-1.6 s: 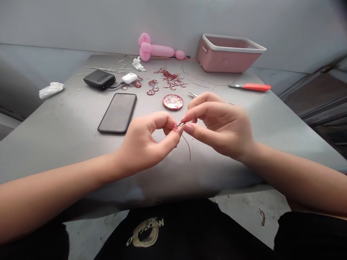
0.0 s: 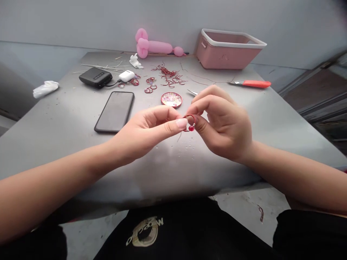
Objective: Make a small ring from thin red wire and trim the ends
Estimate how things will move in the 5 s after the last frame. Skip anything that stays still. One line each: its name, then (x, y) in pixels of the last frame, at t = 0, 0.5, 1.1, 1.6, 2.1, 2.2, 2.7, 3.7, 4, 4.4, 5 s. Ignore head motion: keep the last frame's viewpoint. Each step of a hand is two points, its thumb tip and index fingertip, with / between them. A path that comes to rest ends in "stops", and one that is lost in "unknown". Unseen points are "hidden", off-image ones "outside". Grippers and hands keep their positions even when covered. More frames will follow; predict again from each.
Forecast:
red wire ring with pink bead: (189, 123) (186, 127) (182, 124) (178, 130) (178, 131) (178, 131) (179, 135) (186, 145) (187, 140) (187, 129) (182, 120)
left hand: (185, 122)/(182, 131) (181, 123)/(178, 134) (179, 122)/(176, 128) (175, 127)/(172, 135) (173, 127)/(167, 136) (172, 127)/(166, 136) (173, 131)/(168, 140) (180, 138)/(178, 148) (181, 133)/(181, 144) (177, 121)/(175, 137) (181, 129)/(177, 139)
right hand: (187, 116)/(188, 125) (184, 122)/(188, 129) (180, 129)/(184, 131) (184, 128)/(183, 133) (181, 129)/(188, 135) (181, 129)/(188, 134) (183, 134)/(188, 140) (191, 138)/(193, 144) (184, 129)/(192, 142) (188, 125)/(186, 125) (188, 124)/(187, 132)

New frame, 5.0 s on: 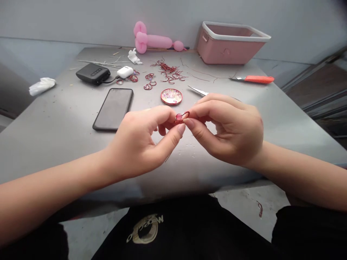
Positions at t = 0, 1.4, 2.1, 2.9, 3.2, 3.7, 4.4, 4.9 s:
red wire ring with pink bead: (182, 117) (183, 116) (186, 120) (190, 128) (176, 109) (184, 126) (181, 119) (186, 128)
left hand: (181, 127)/(177, 137) (188, 120)/(186, 144) (195, 131)/(184, 149) (196, 131)/(190, 159) (185, 116)/(191, 131) (189, 133)/(191, 149) (185, 128)/(190, 144) (188, 131)/(190, 151)
right hand: (188, 121)/(187, 129) (194, 122)/(197, 131) (188, 132)/(195, 133) (194, 130)/(193, 132) (185, 115)/(185, 111) (189, 129)/(187, 131) (194, 119)/(187, 126) (180, 141)/(193, 137)

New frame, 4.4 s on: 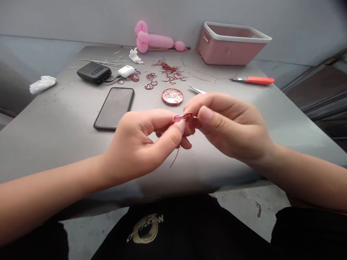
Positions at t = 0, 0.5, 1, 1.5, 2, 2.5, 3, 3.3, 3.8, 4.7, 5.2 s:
red wire ring with pink bead: (183, 118) (188, 127) (190, 132) (185, 120) (181, 117) (182, 123) (191, 138) (187, 124) (197, 154) (180, 114) (184, 114)
left hand: (187, 127)/(192, 144) (190, 131)/(191, 151) (185, 136)/(192, 152) (184, 126)/(190, 145) (186, 121)/(192, 142) (191, 129)/(191, 155) (203, 146)/(193, 181) (195, 133)/(189, 163) (212, 163)/(195, 205) (196, 119)/(193, 139) (193, 119)/(194, 133)
right hand: (197, 118)/(189, 126) (182, 140)/(195, 136) (193, 147)/(199, 141) (191, 132)/(190, 127) (188, 127)/(189, 123) (190, 129)/(193, 134) (209, 137)/(201, 155) (196, 137)/(203, 134) (203, 166)/(205, 160) (191, 120)/(197, 113) (193, 118)/(203, 120)

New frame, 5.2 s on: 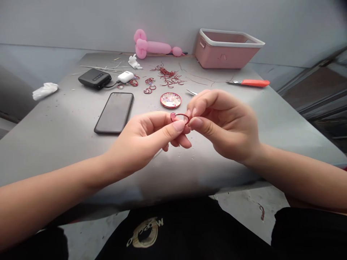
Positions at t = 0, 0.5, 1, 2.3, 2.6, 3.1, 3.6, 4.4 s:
red wire ring with pink bead: (181, 119) (176, 119) (177, 126) (181, 133) (179, 125) (180, 125) (184, 128) (176, 121)
left hand: (189, 123)/(190, 136) (189, 123)/(191, 139) (194, 132)/(185, 147) (176, 134)/(179, 143) (183, 131)/(178, 144) (189, 130)/(182, 147) (194, 137)/(193, 152) (181, 127)/(176, 136)
right hand: (188, 123)/(198, 125) (189, 124)/(184, 124) (183, 130)/(181, 134) (177, 141)/(188, 137) (181, 133)/(186, 129) (186, 129)/(188, 126) (191, 136)/(193, 137) (184, 123)/(177, 128)

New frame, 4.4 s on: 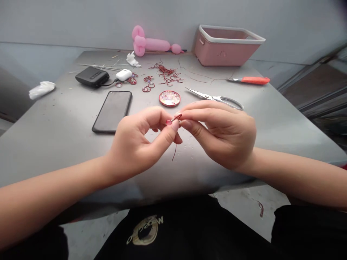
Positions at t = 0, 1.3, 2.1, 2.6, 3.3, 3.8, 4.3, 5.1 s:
red wire ring with pink bead: (174, 119) (190, 147) (184, 130) (184, 131) (180, 130) (175, 116) (182, 123) (172, 116)
silver metal scissors: (214, 99) (214, 99) (214, 99) (214, 99) (214, 99) (213, 103) (215, 98) (195, 113)
left hand: (179, 125)/(174, 135) (198, 156)/(191, 174) (190, 135)/(186, 149) (180, 141)/(185, 139) (168, 132)/(174, 135) (183, 115)/(173, 124) (185, 128)/(184, 120) (178, 123)/(176, 113)
right hand: (182, 122)/(175, 126) (190, 151)/(197, 157) (185, 134)/(192, 135) (190, 123)/(184, 133) (187, 121)/(185, 132) (210, 100)/(211, 104) (230, 106)/(228, 102) (208, 120)/(208, 113)

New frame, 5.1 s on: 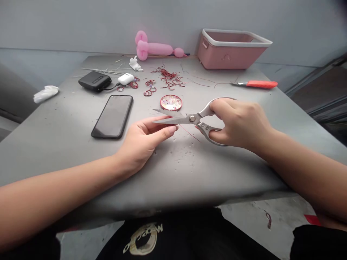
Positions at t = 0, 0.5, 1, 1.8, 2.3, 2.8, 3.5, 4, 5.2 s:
red wire ring with pink bead: (171, 123) (175, 127) (176, 130) (174, 129) (171, 127) (176, 139) (187, 151) (187, 148) (189, 144)
silver metal scissors: (196, 119) (199, 122) (201, 125) (199, 124) (217, 98) (213, 101) stops
left hand: (178, 130)/(176, 120) (182, 131)/(176, 125) (184, 135)/(180, 129) (187, 134)/(181, 129) (180, 129)/(177, 120) (187, 136)/(174, 135) (192, 149)/(185, 150) (186, 146)/(187, 147) (184, 142)/(186, 149)
right hand: (210, 126)/(210, 119) (211, 125)/(217, 124) (212, 129)/(221, 124) (209, 131)/(215, 127) (215, 109)/(234, 111) (193, 147)/(191, 144) (197, 160)/(195, 163) (196, 140)/(196, 145) (203, 131)/(209, 131)

